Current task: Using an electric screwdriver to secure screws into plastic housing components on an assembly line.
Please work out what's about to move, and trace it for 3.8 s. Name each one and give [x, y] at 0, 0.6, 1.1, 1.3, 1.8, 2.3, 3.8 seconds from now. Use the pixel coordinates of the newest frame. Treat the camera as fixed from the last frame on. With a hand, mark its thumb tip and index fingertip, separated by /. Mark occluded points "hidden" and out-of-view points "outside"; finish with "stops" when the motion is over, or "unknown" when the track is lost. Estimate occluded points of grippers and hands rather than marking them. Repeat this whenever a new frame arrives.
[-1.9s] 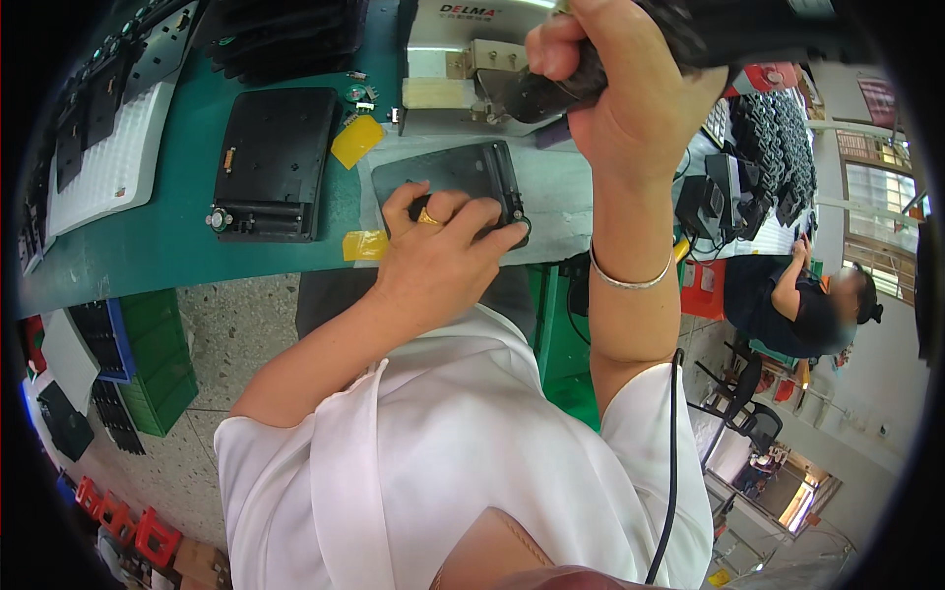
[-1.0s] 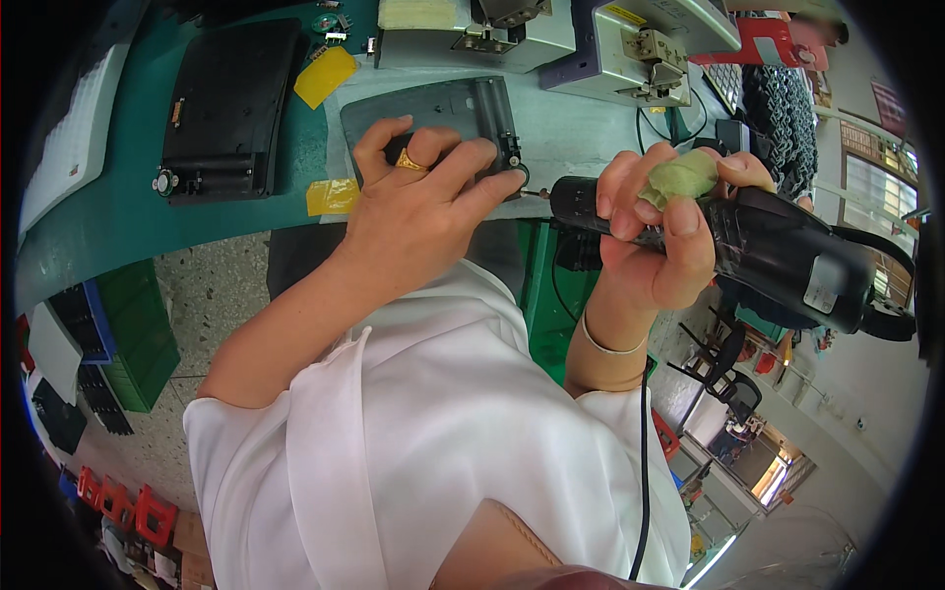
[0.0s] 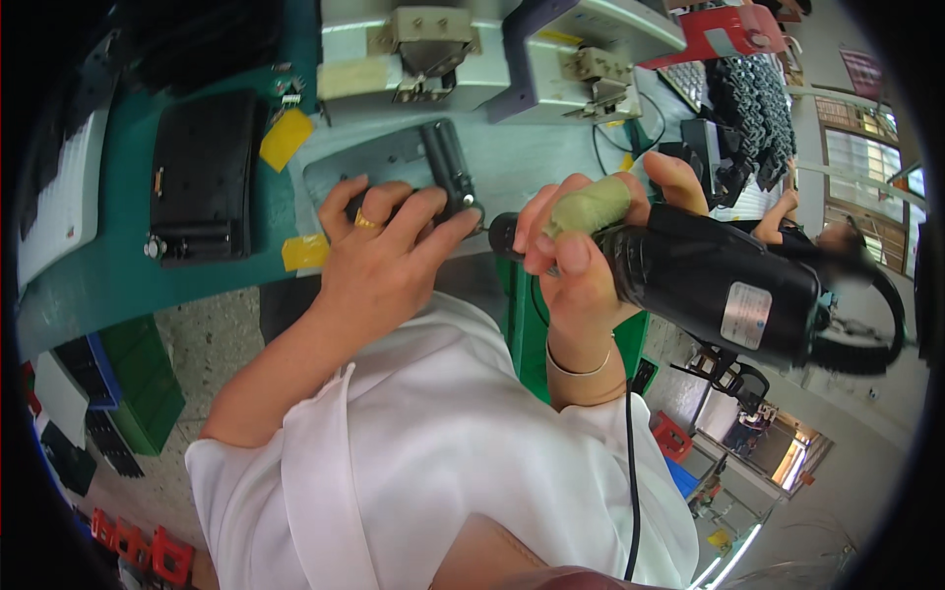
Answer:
black electric screwdriver: [672, 268] [774, 181] [789, 157] [786, 153] [649, 249] [619, 252] [772, 182]
left hand: [431, 243]/[461, 221] [426, 235]/[465, 220] [424, 242]/[463, 226] [407, 258]/[446, 231] [395, 264]/[416, 239] [397, 267]/[415, 243] [403, 261]/[402, 245]
right hand: [565, 234]/[663, 166] [770, 138]/[811, 130] [746, 105]/[789, 75] [736, 111]/[777, 70] [609, 250]/[643, 152] [520, 238]/[580, 152] [759, 134]/[806, 129]

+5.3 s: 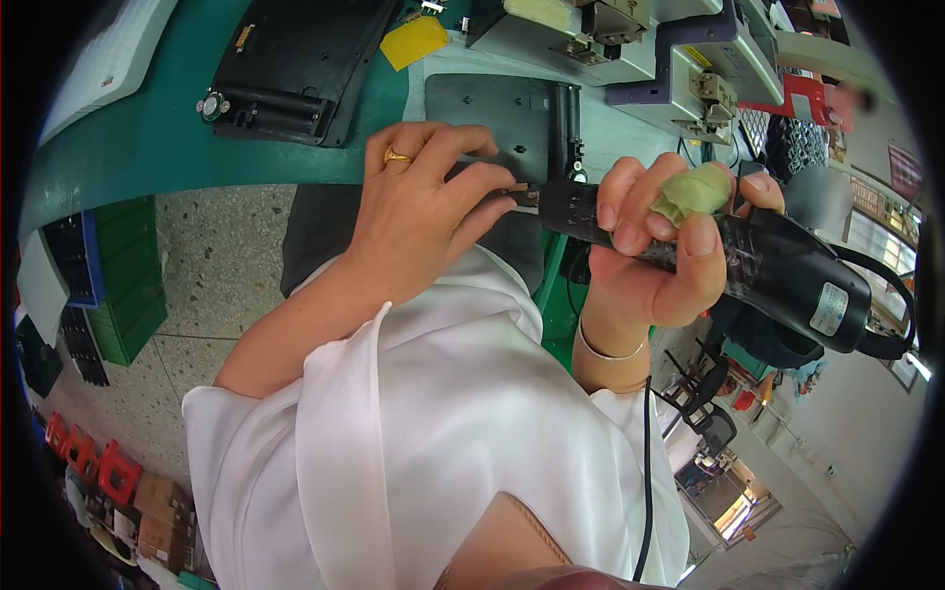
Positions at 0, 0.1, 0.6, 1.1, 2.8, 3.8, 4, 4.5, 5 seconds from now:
black electric screwdriver: [723, 251] [724, 251] [713, 251] [697, 253] [753, 258] [752, 242] [733, 231] [725, 222] [814, 206]
black plastic housing with roller: [502, 139] [502, 139] [502, 137] [504, 136] [502, 143] [315, 54] [306, 52] stops
left hand: [494, 207]/[500, 184] [494, 207]/[499, 191] [495, 210]/[503, 181] [493, 212]/[499, 178] [463, 218]/[475, 174] [237, 67]/[221, 53] [225, 58]/[160, 48] unknown
right hand: [711, 229]/[761, 168] [718, 232]/[767, 170] [684, 223]/[748, 157] [653, 220]/[737, 156] [767, 244]/[794, 209] [738, 213]/[764, 189] [738, 207]/[760, 186] [746, 210]/[763, 186] [835, 203]/[858, 176]

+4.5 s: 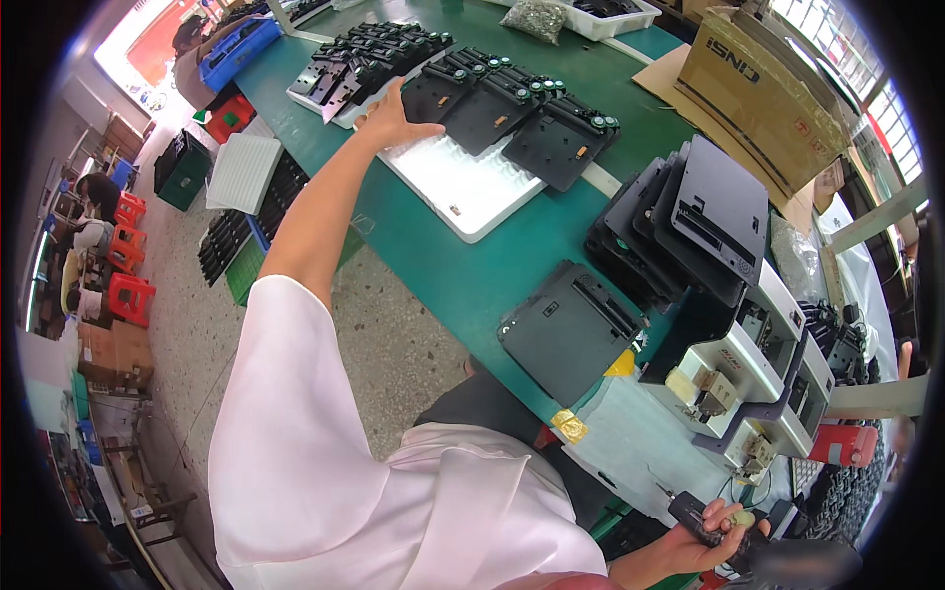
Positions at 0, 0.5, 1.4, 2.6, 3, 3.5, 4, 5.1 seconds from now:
black electric screwdriver: [723, 534] [776, 523] [797, 469] [735, 542] [736, 547] [734, 553] stops
black plastic housing with roller: [437, 88] [413, 94] [618, 486] [630, 443] [629, 443] [628, 442] [630, 443] [637, 445]
left hand: [439, 135]/[398, 82] [403, 115]/[376, 69] [548, 510]/[620, 466] [634, 493]/[643, 488] [637, 486]/[644, 483] [632, 485]/[638, 483] stops
right hand: [740, 528]/[765, 514] [791, 520]/[823, 500] [765, 444]/[810, 410] [737, 529]/[786, 503] [744, 538]/[790, 516] [741, 547]/[783, 530] stops

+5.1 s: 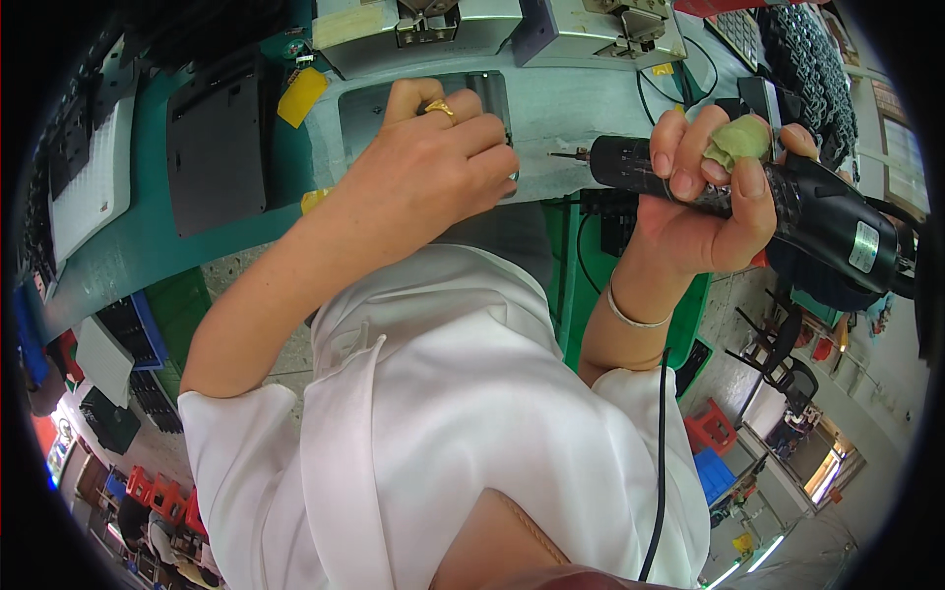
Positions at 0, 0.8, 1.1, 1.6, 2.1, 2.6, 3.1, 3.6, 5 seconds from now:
black electric screwdriver: [753, 195] [727, 183] [717, 170] [699, 165] [693, 170] [750, 13] outside outside [728, 250]
left hand: [491, 186]/[497, 172] [463, 219]/[504, 188] [462, 210]/[503, 185] [458, 207]/[498, 184] [468, 207]/[506, 181] [473, 207]/[512, 180] [471, 202]/[502, 173] [486, 205]/[478, 162] [483, 204]/[494, 181]
right hand: [753, 177]/[801, 115] [718, 166]/[773, 89] [703, 148]/[765, 69] [675, 144]/[743, 63] [579, 97]/[690, 74] unknown

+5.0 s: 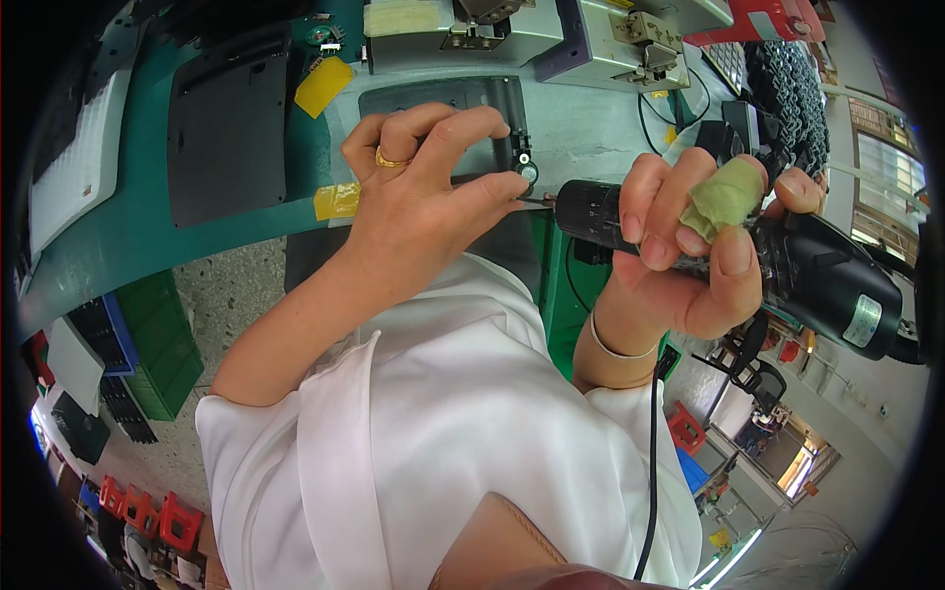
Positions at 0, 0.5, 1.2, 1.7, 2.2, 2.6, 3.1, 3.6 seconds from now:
black electric screwdriver: [746, 258] [741, 257] [724, 224] [714, 244] [809, 196] [819, 156] [811, 69] [748, 184]
left hand: [499, 211]/[515, 189] [504, 217]/[523, 187] [493, 212]/[517, 185] [495, 207]/[522, 179] [485, 215]/[512, 185] [484, 210]/[513, 179] [481, 216]/[504, 177] [433, 230]/[452, 185]
right hand: [736, 247]/[806, 172] [719, 263]/[785, 165] [690, 193]/[745, 136] [650, 190]/[722, 165] [825, 169]/[842, 149] [809, 107]/[844, 107] [774, 8]/outside [736, 161]/[767, 85]

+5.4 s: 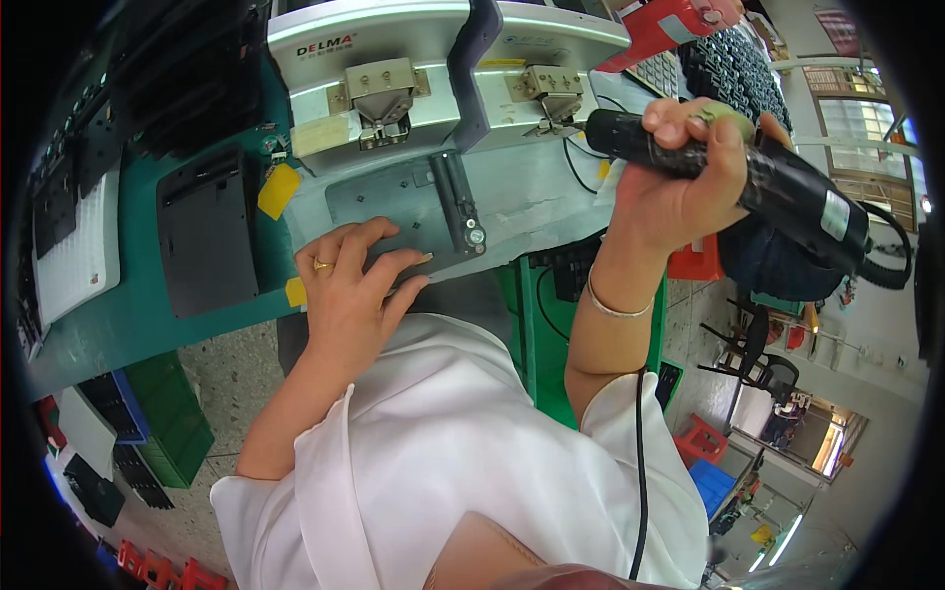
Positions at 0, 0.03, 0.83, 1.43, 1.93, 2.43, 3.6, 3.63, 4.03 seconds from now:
black electric screwdriver: [738, 170] [735, 168] [733, 117] [545, 273] [517, 274] [498, 290] [675, 236] [672, 237] [663, 237]
black plastic housing with roller: [405, 218] [404, 218] [403, 217] [402, 223] [401, 221] [399, 219] [340, 303] [301, 318] [175, 239]
left hand: [416, 284]/[413, 261] [416, 284]/[413, 261] [409, 288]/[410, 261] [407, 286]/[396, 256] [410, 286]/[397, 262] [409, 284]/[393, 259] [313, 357]/[308, 354] [286, 374]/[276, 377] [211, 259]/[209, 268]
right hand: [730, 134]/[771, 117] [726, 126]/[768, 110] [682, 79]/[725, 39] [464, 263]/[547, 160] [434, 263]/[522, 164] [412, 261]/[473, 216] [675, 216]/[697, 188] [674, 219]/[696, 192] [648, 213]/[673, 182]

